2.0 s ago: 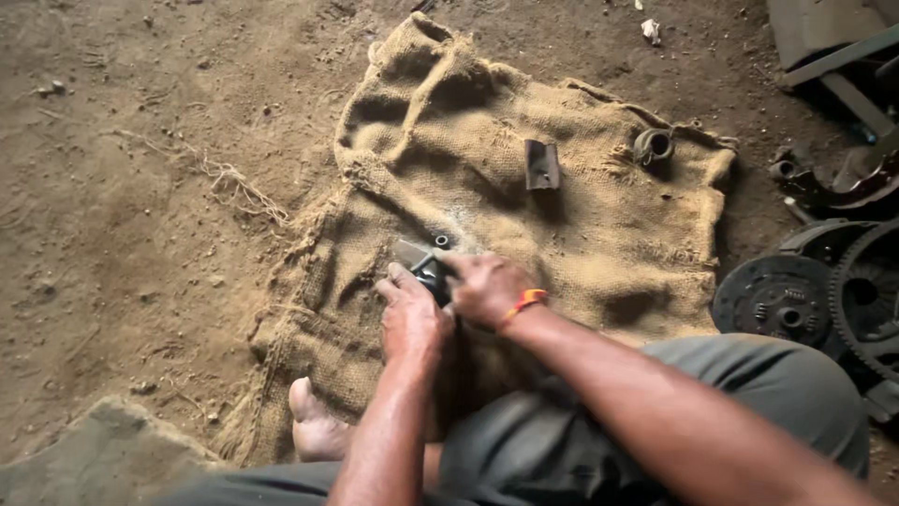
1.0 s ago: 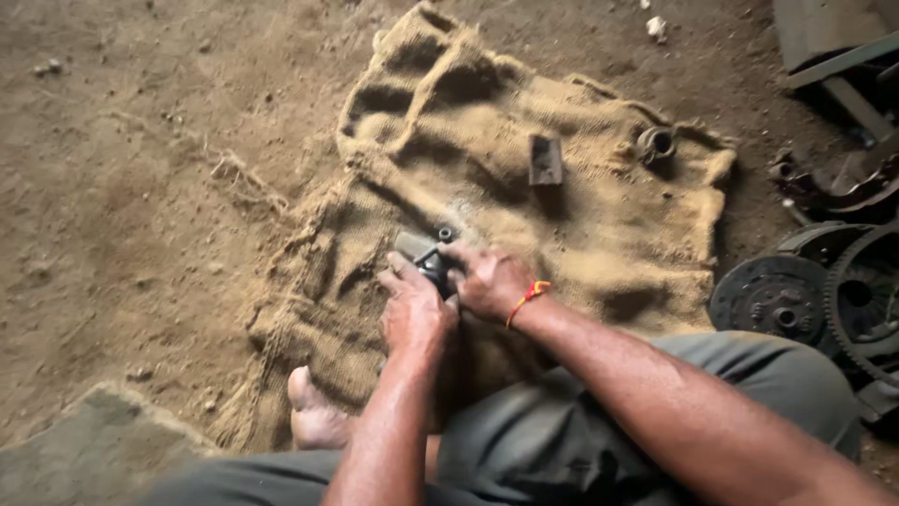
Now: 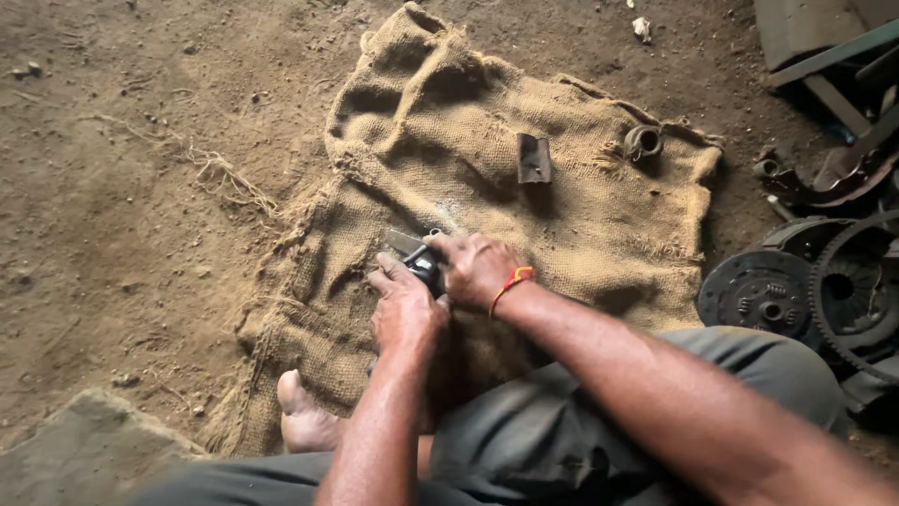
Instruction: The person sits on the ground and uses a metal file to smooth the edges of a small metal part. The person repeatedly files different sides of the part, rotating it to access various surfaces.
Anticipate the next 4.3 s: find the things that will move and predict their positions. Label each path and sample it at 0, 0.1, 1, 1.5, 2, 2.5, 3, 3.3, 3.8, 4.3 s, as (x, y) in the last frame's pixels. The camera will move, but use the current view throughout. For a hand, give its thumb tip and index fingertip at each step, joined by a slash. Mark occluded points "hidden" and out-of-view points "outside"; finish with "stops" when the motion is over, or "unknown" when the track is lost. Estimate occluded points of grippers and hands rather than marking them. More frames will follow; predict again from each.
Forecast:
flat metal file: (406, 243) (409, 245) (446, 265) (405, 250) (420, 248) (412, 232) (414, 235) (415, 237) (408, 247) (421, 242)
right hand: (442, 266)/(428, 238) (447, 264)/(438, 240) (460, 275)/(469, 266) (446, 265)/(453, 257) (450, 258)/(458, 245) (440, 250)/(452, 242) (444, 248)/(453, 234) (449, 255)/(455, 239) (450, 274)/(455, 269) (453, 264)/(457, 242)

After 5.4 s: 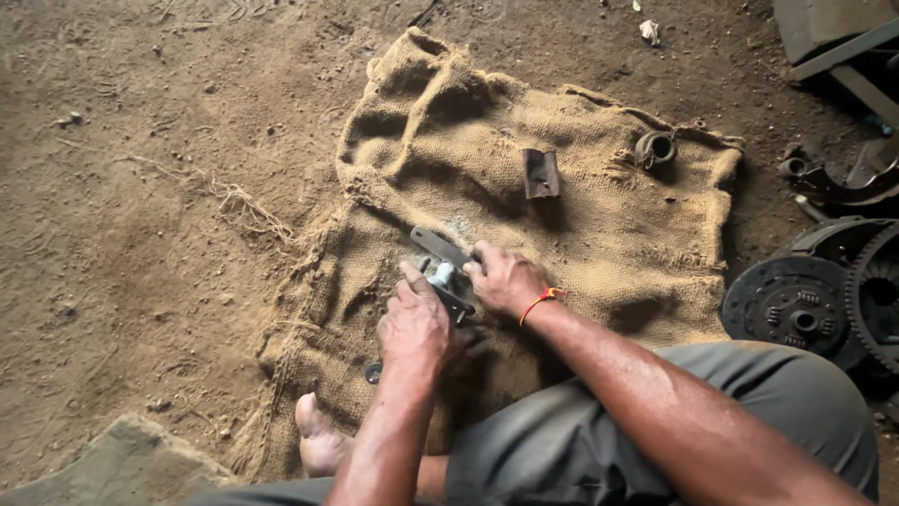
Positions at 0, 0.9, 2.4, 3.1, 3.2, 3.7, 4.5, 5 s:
flat metal file: (444, 247) (454, 234) (446, 258) (439, 265) (441, 269) (453, 272) (461, 247) (586, 319)
small flanged metal cylinder part: (445, 287) (436, 280) (433, 271) (432, 284) (429, 286) (434, 290) (430, 269) (438, 281)
left hand: (468, 329)/(398, 261) (414, 286)/(399, 275) (427, 302)/(401, 275) (427, 302)/(394, 277) (439, 314)/(393, 284) (418, 296)/(399, 290) (449, 292)/(395, 272) (442, 301)/(395, 273)
right hand: (467, 264)/(477, 259) (478, 257)/(473, 244) (456, 283)/(452, 260) (456, 287)/(449, 261) (461, 290)/(453, 265) (463, 281)/(455, 258) (476, 261)/(476, 242) (475, 272)/(451, 237)

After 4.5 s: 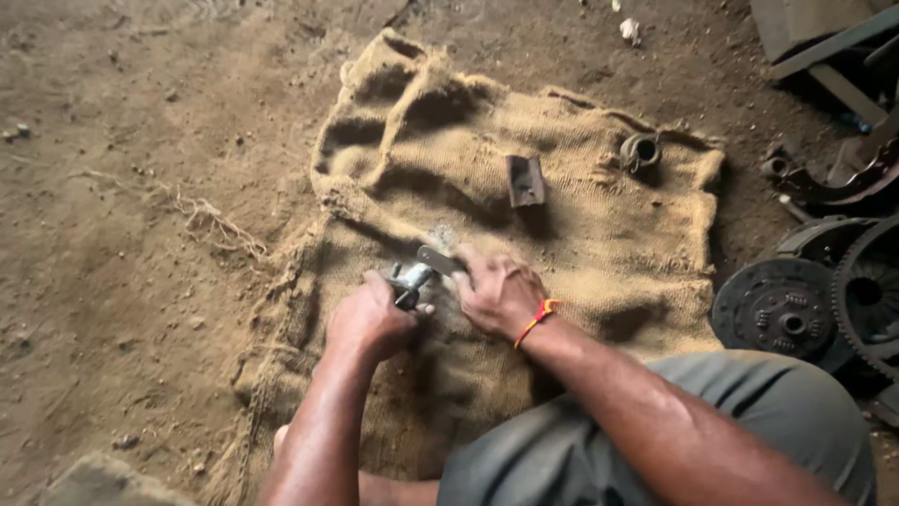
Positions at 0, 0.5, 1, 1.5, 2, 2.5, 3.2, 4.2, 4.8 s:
flat metal file: (441, 261) (571, 331) (449, 262) (436, 276) (439, 273) (544, 289) (436, 290) (561, 332) (453, 254)
small flanged metal cylinder part: (410, 285) (419, 298) (423, 291) (420, 295) (422, 297) (419, 291) (430, 296) (408, 292) (395, 286)
left hand: (431, 309)/(375, 290) (424, 318)/(375, 291) (410, 313)/(381, 292) (401, 307)/(381, 297) (409, 311)/(387, 298) (408, 310)/(388, 298) (414, 305)/(391, 291) (400, 314)/(372, 295) (423, 302)/(403, 298)
right hand: (457, 275)/(456, 256) (457, 287)/(431, 252) (455, 277)/(434, 245) (445, 283)/(431, 253) (438, 283)/(425, 257) (421, 286)/(418, 266) (446, 292)/(425, 271) (436, 295)/(424, 265) (462, 271)/(454, 248)

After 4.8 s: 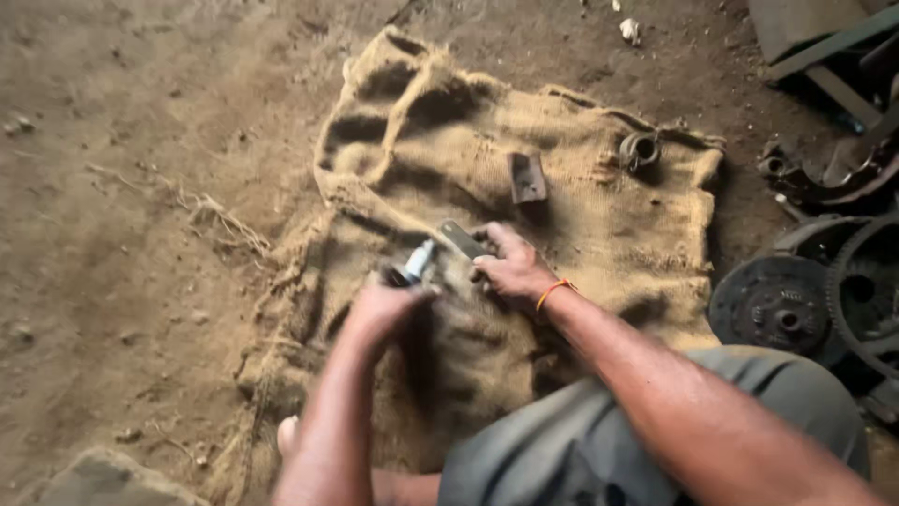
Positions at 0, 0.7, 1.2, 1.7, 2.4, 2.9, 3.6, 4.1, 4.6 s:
flat metal file: (468, 243) (430, 241) (443, 252) (429, 254) (439, 253) (437, 258) (439, 239) (451, 235) (452, 236)
small flanged metal cylinder part: (410, 273) (426, 280) (427, 280) (424, 281) (426, 276) stops
left hand: (438, 289)/(416, 285) (437, 277)/(399, 285) (431, 279)/(396, 277) (433, 279)/(404, 291) (434, 283)/(389, 260) (424, 276)/(404, 285) (437, 289)/(396, 280) (460, 297)/(404, 283) (462, 293)/(409, 283)
right hand: (476, 260)/(468, 237) (444, 254)/(424, 228) (452, 266)/(437, 239) (442, 269)/(429, 246) (450, 270)/(437, 246) (449, 273)/(433, 253) (448, 248)/(443, 227) (467, 255)/(455, 224) (466, 250)/(454, 221)

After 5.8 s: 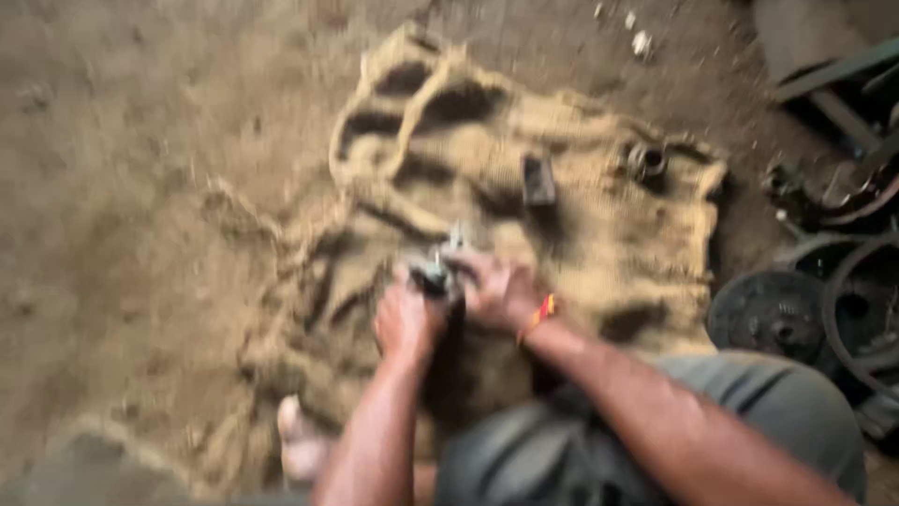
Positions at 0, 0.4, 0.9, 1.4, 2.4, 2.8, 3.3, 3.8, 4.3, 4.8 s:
flat metal file: (452, 261) (452, 242) (444, 239) (445, 259) (442, 220) (441, 236) (521, 218) (525, 189) (517, 194) (482, 235)
small flanged metal cylinder part: (433, 278) (436, 268) (433, 267) (426, 272) (427, 263) (428, 265) (416, 261) (415, 237) (443, 237) (438, 244)
left hand: (460, 284)/(411, 277) (453, 282)/(410, 279) (432, 269)/(409, 265) (459, 283)/(403, 272) (460, 278)/(412, 264) (457, 270)/(420, 260) (430, 253)/(426, 284) (429, 256)/(381, 227) (445, 232)/(466, 253) (403, 236)/(457, 249)
right hand: (453, 274)/(438, 246) (459, 256)/(450, 227) (458, 256)/(445, 226) (462, 276)/(445, 243) (456, 239)/(444, 206) (455, 255)/(442, 228) (536, 230)/(514, 193) (541, 211)/(525, 176) (529, 217)/(516, 198) (488, 252)/(481, 230)

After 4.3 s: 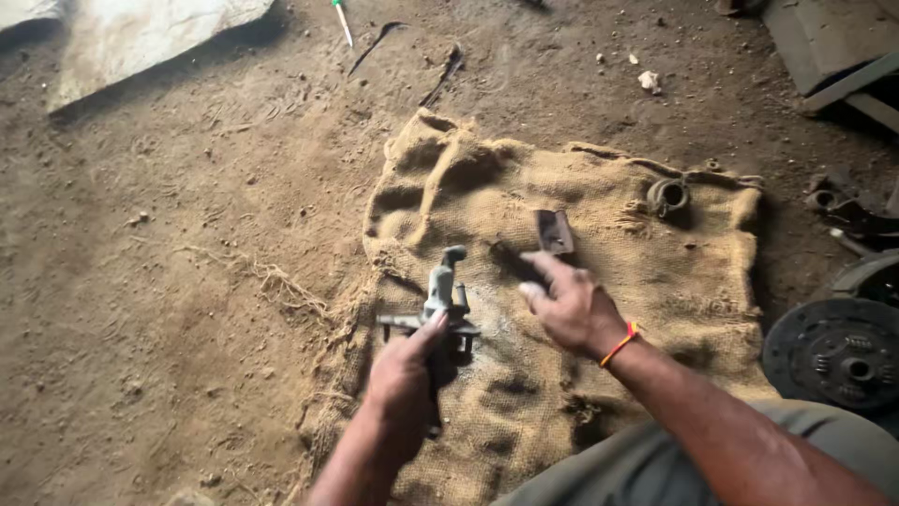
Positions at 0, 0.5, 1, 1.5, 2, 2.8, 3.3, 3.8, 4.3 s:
flat metal file: (514, 264) (489, 305) (552, 339) (552, 339) (552, 339) hidden hidden hidden hidden
small flanged metal cylinder part: (438, 318) (435, 324) (437, 310) (455, 309) (445, 316) (450, 314) (444, 312) (438, 315) (432, 317)
left hand: (438, 314)/(463, 330) (401, 320)/(453, 327) (421, 316)/(464, 323) (389, 287)/(412, 297) (419, 300)/(432, 294) (416, 302)/(427, 296) (413, 302)/(415, 294) (383, 295)/(393, 293) (391, 302)/(389, 299)
right hand: (531, 285)/(520, 265) (497, 321)/(493, 299) (463, 376)/(457, 325) (487, 326)/(467, 316) (475, 321)/(462, 355) (479, 315)/(469, 346) (464, 333)/(456, 316) (466, 326)/(448, 329) (459, 329)/(454, 315)

